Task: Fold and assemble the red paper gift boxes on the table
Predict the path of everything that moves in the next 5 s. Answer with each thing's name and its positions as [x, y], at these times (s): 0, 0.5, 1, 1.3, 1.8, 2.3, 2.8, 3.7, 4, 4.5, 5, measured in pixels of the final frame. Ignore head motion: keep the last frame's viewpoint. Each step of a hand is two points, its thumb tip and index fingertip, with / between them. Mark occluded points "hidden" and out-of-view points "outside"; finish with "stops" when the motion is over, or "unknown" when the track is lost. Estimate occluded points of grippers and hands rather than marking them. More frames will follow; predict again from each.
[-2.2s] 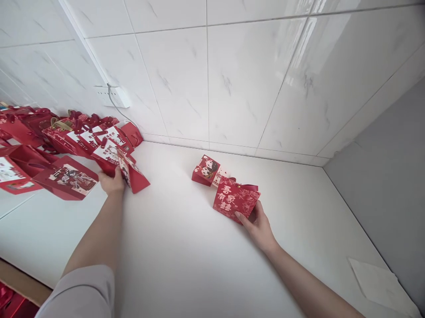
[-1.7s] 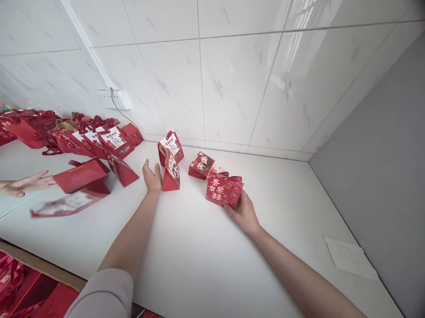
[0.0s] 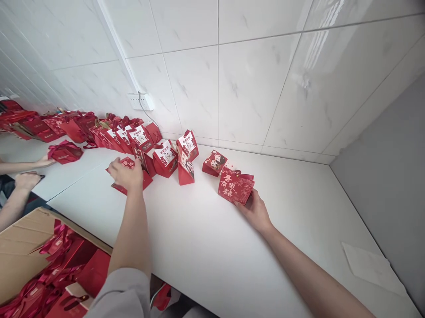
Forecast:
red floral gift box with gold characters: [236, 186] [235, 187] [235, 187] [235, 187] [237, 183] [231, 186] [231, 192] [236, 201] [227, 209] [229, 207] [230, 207]
red gift box with gold handle: [141, 181] [145, 181] [158, 181] [163, 165] stops
left hand: [140, 156]/[123, 156] [157, 185]/[139, 179] [184, 206]/[171, 195] [188, 194]/[179, 184] [226, 183]/[226, 174] [216, 182]/[222, 177] [237, 207]/[222, 174] [228, 193]/[227, 184] [224, 191]/[221, 190] [228, 192]/[225, 194] [228, 192]/[227, 195]
right hand: [237, 201]/[245, 187] [237, 202]/[244, 187] [237, 202]/[244, 188] [236, 202]/[244, 187] [252, 191]/[250, 181] [243, 195]/[245, 181] [237, 212]/[237, 201] [248, 182]/[241, 167] [242, 195]/[232, 185] [239, 193]/[238, 185] [234, 194]/[233, 191]

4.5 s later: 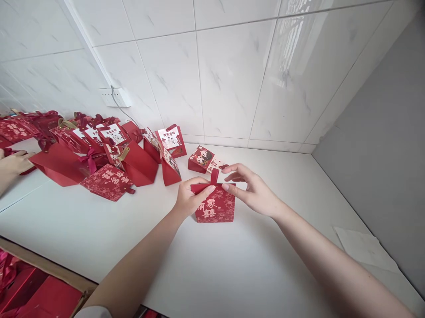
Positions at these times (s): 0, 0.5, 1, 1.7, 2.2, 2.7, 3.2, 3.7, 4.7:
red floral gift box with gold characters: [215, 203] [217, 203] [217, 204] [220, 204] [221, 203] [223, 204] [224, 204] stops
left hand: [214, 186]/[211, 190] [214, 187]/[213, 190] [214, 188]/[213, 191] [220, 192]/[217, 187] [219, 190]/[220, 189] [219, 188]/[219, 188] [221, 189]/[220, 189] [225, 197]/[220, 193] [211, 190]/[218, 185]
right hand: [225, 185]/[223, 176] [219, 186]/[219, 185] [221, 193]/[219, 191] [224, 187]/[221, 185] [235, 174]/[231, 178] [240, 194]/[227, 182] [246, 192]/[236, 191] [246, 194]/[238, 191] [227, 187]/[221, 189]

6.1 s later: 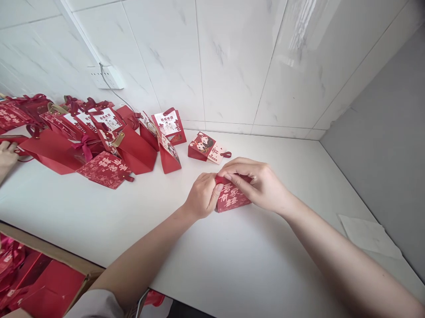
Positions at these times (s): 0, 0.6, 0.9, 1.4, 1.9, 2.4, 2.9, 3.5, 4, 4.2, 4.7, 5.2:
red floral gift box with gold characters: [231, 194] [230, 195] [230, 195] [230, 195] [230, 195] [228, 190] [207, 171] [206, 173] [206, 174] [206, 172] [213, 162] [213, 177]
left hand: [220, 186]/[225, 185] [226, 188]/[225, 186] [227, 188]/[224, 185] [226, 189]/[222, 186] [225, 188]/[221, 187] [226, 193]/[222, 176] [199, 164]/[185, 143] [187, 156]/[187, 150] [191, 160]/[190, 156] [193, 162]/[193, 159] [207, 170]/[208, 162] [203, 164]/[204, 159]
right hand: [229, 176]/[219, 180] [229, 175]/[217, 175] [226, 178]/[216, 175] [227, 179]/[213, 176] [224, 181]/[214, 173] [221, 181]/[212, 161] [224, 177]/[221, 162] [222, 182]/[218, 169] [222, 183]/[218, 169] [220, 190]/[217, 168] [232, 169]/[225, 161] [225, 184]/[231, 159]

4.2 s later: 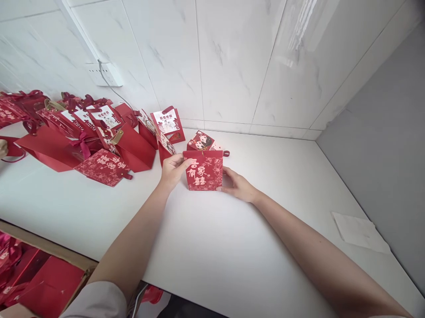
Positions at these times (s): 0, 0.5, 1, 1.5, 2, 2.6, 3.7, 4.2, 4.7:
red floral gift box with gold characters: [204, 170] [212, 160] [211, 175] [216, 186] [217, 185] [214, 176] [218, 163] [213, 164] [209, 163]
left hand: [192, 160]/[192, 157] [206, 169]/[206, 160] [202, 162]/[203, 157] [215, 176]/[217, 174] [213, 172]/[214, 174] [208, 166]/[207, 162] [204, 161]/[210, 157] [214, 175]/[209, 154] [201, 162]/[211, 163]
right hand: [218, 188]/[215, 167] [230, 168]/[223, 159] [222, 182]/[228, 158] [223, 183]/[214, 170] [225, 182]/[218, 170] [224, 175]/[227, 157] [233, 164]/[235, 156] [217, 186]/[216, 163] [218, 180]/[225, 156]

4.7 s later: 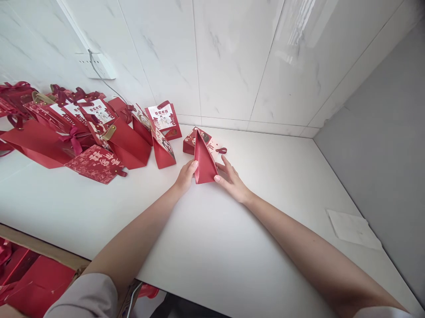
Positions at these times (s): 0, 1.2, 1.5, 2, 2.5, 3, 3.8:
red floral gift box with gold characters: [205, 160] [217, 161] [217, 163] [216, 164] [210, 150] [207, 152] [221, 154]
left hand: [197, 160]/[207, 160] [199, 158]/[195, 145] [205, 167]/[204, 153] [192, 159]/[206, 158] [201, 165]/[200, 153] [195, 161]/[199, 151] [208, 169]/[199, 148]
right hand: [214, 177]/[222, 154] [224, 170]/[232, 152] [233, 163]/[232, 156] [228, 168]/[230, 157] [220, 177]/[213, 171] [218, 180]/[208, 173] [225, 168]/[222, 164]

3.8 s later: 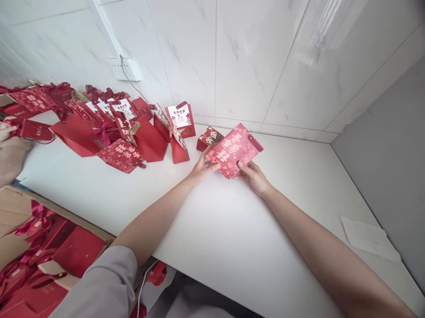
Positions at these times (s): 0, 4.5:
left hand: [219, 164]/[212, 144] outside/[2, 280]
right hand: [236, 164]/[233, 161] [67, 285]/[55, 269]

